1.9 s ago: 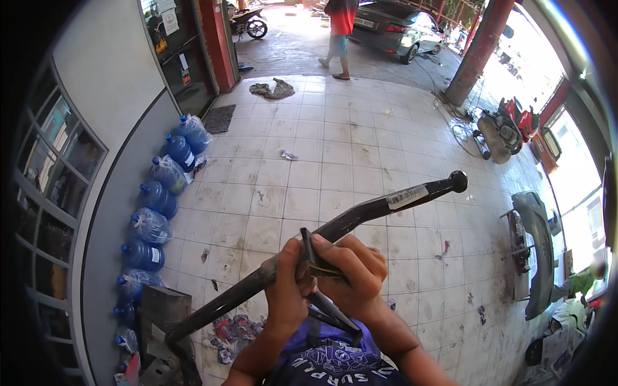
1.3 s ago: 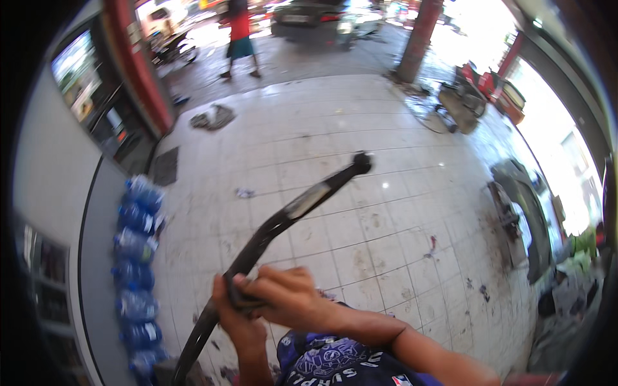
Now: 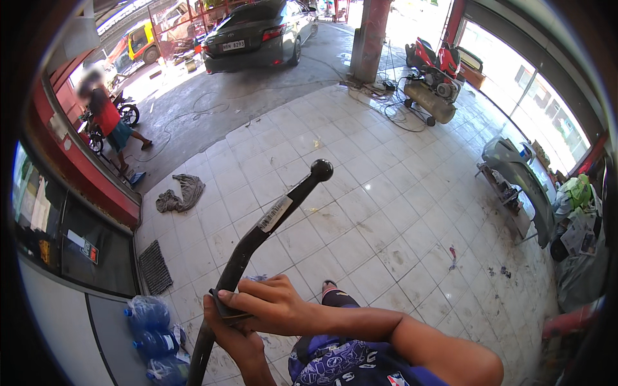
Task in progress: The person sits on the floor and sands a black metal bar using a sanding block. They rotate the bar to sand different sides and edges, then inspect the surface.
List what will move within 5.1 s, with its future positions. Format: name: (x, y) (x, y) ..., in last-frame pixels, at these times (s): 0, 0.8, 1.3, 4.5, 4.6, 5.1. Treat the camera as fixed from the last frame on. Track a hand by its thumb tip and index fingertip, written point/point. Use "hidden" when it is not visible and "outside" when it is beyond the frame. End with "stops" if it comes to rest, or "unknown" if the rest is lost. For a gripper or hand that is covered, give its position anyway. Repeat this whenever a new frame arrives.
black metal bar: (214, 314) (241, 79) (254, 61) hidden hidden hidden
folded black sandpaper pad: (228, 306) (255, 63) (347, 80) (356, 87) (358, 84) (351, 85)
left hand: (198, 300)/(216, 290) (236, 73)/(246, 78) (252, 56)/(253, 64) unknown
right hand: (233, 318)/(224, 292) (254, 66)/(256, 58) (346, 80)/(348, 78) (354, 88)/(355, 86) (355, 85)/(357, 83) (351, 86)/(350, 84)

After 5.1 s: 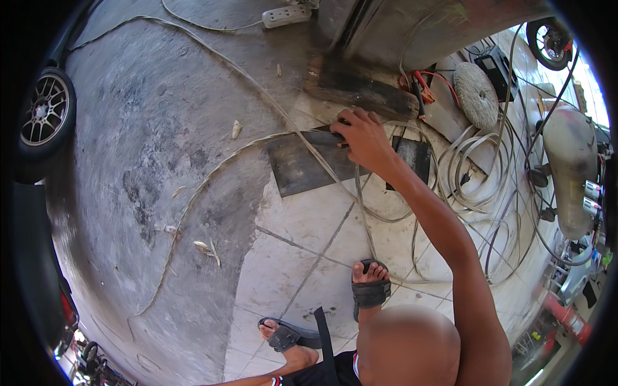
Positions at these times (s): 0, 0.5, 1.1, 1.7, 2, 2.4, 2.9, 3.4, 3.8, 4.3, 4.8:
folded black sandpaper pad: (342, 133) (335, 227) (328, 237) (322, 252) (324, 266) (311, 284) (300, 286) (301, 285) (303, 285) (365, 173) outside
large sandpaper sheet: (311, 160) (318, 177) (319, 186) (319, 199) (318, 211) (309, 225) (307, 233) (307, 232) (306, 231) (311, 230) (311, 230)
left hand: outside outside outside outside outside outside outside outside outside outside (201, 385)/outside
right hand: (348, 148)/(336, 128) (339, 214)/(332, 209) (334, 231)/(329, 227) (327, 248)/(319, 244) (331, 265)/(320, 260) (316, 287)/(308, 283) (302, 291)/(294, 284) (302, 289)/(295, 283) (302, 289)/(296, 281) (345, 179)/(345, 150) outside

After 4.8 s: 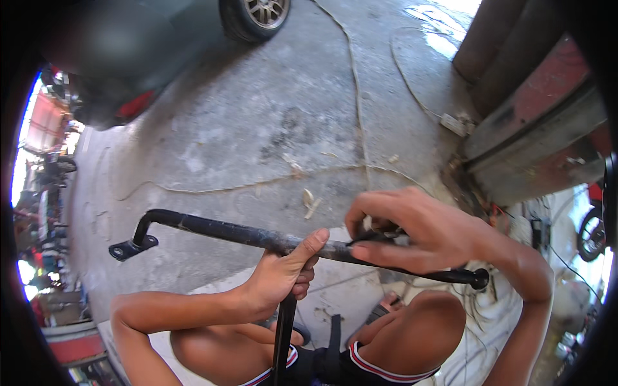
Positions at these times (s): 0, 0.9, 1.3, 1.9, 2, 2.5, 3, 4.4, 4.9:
black metal bar: (290, 244) (247, 234) (234, 242) (235, 239) (233, 238) (230, 239) stops
folded black sandpaper pad: (379, 234) (294, 261) (276, 255) (272, 241) (268, 251) (263, 248) (260, 245) (276, 264) (269, 258)
left hand: (320, 229)/(307, 267) (262, 226)/(262, 249) (249, 231)/(250, 255) (248, 228)/(247, 254) (248, 226)/(248, 251) (243, 227)/(244, 251) stops
right hand: (359, 255)/(361, 233) (279, 248)/(292, 248) (270, 239)/(275, 239) (267, 232)/(268, 233) (265, 236)/(267, 237) (259, 236)/(260, 232) (258, 236)/(254, 226) (263, 255)/(274, 250) (257, 244)/(271, 238)

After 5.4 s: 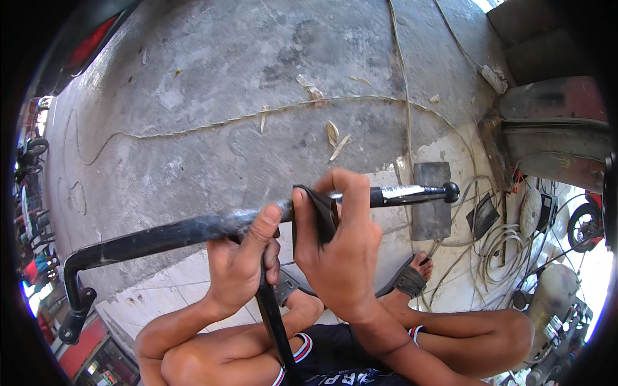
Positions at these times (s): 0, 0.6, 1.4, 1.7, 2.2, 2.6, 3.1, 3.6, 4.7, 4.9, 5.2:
black metal bar: (244, 221) (247, 220) (305, 217) (329, 240) (343, 262) (357, 262) (342, 258) (343, 257) (331, 268) (331, 268) (320, 267)
folded black sandpaper pad: (317, 214) (320, 208) (495, 150) (447, 236) (482, 278) (460, 290) (440, 266) (455, 275) (425, 288) (424, 289) (432, 253)
left hand: (270, 206)/(272, 238) (272, 203)/(276, 234) (348, 209)/(342, 243) (372, 236)/(365, 275) (386, 262)/(378, 286) (411, 260)/(385, 286) (397, 263)/(378, 283) (381, 270)/(387, 257) (364, 264)/(369, 284) (367, 269)/(364, 292) (361, 272)/(344, 308)
right hand: (299, 205)/(324, 193) (298, 199)/(320, 182) (509, 144)/(463, 133) (467, 267)/(409, 216) (474, 336)/(450, 270) (452, 313)/(425, 312) (441, 304)/(409, 298) (450, 302)/(424, 299) (432, 291)/(417, 289) (434, 300)/(411, 298) (435, 302)/(407, 298)

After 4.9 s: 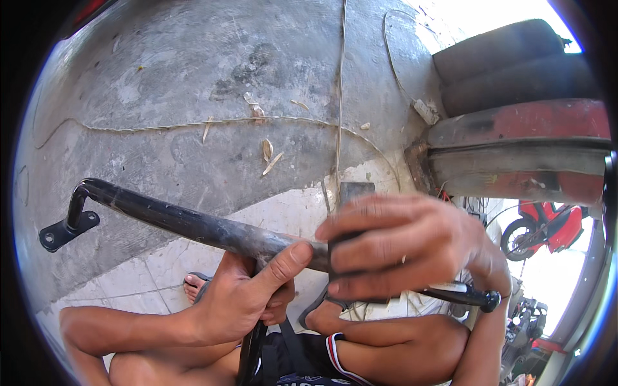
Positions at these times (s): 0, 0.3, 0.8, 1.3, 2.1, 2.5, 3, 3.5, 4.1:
black metal bar: (267, 244) (258, 241) (255, 244) (256, 237) (261, 231) (263, 231) (214, 203) (201, 203) (206, 201)
folded black sandpaper pad: (357, 259) (360, 225) (341, 253) (361, 196) (348, 258) (366, 193) (300, 267) (282, 235) (294, 230)
left hand: (302, 239)/(299, 272) (297, 242)/(281, 288) (287, 238)/(282, 269) (288, 233)/(284, 266) (286, 223)/(286, 250) (295, 226)/(288, 254) (228, 189)/(237, 218) (223, 184)/(238, 201) (218, 191)/(239, 208)
right hand: (368, 272)/(346, 265) (370, 273)/(343, 265) (366, 262)/(341, 250) (364, 238)/(340, 224) (361, 274)/(348, 262) (372, 199)/(355, 186) (273, 277)/(289, 260) (244, 221)/(275, 227) (248, 213)/(290, 222)

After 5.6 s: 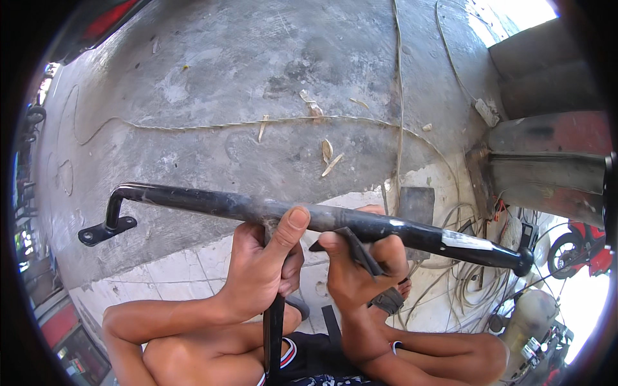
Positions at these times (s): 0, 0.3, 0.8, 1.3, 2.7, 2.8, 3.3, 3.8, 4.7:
black metal bar: (272, 212) (275, 210) (261, 212) (262, 216) (268, 212) (271, 213) hidden hidden (198, 229)
folded black sandpaper pad: (353, 248) (357, 246) (355, 259) (351, 262) (420, 281) (434, 300) hidden hidden (235, 283)
left hand: (292, 201)/(279, 262) (295, 201)/(275, 263) (284, 202)/(273, 252) (279, 207)/(273, 257) (293, 203)/(287, 246) (290, 200)/(296, 244) unknown
right hand: (299, 235)/(344, 252) (309, 231)/(355, 249) (310, 257)/(351, 252) (314, 256)/(336, 254) (448, 275)/(415, 249) (473, 296)/(420, 290) unknown

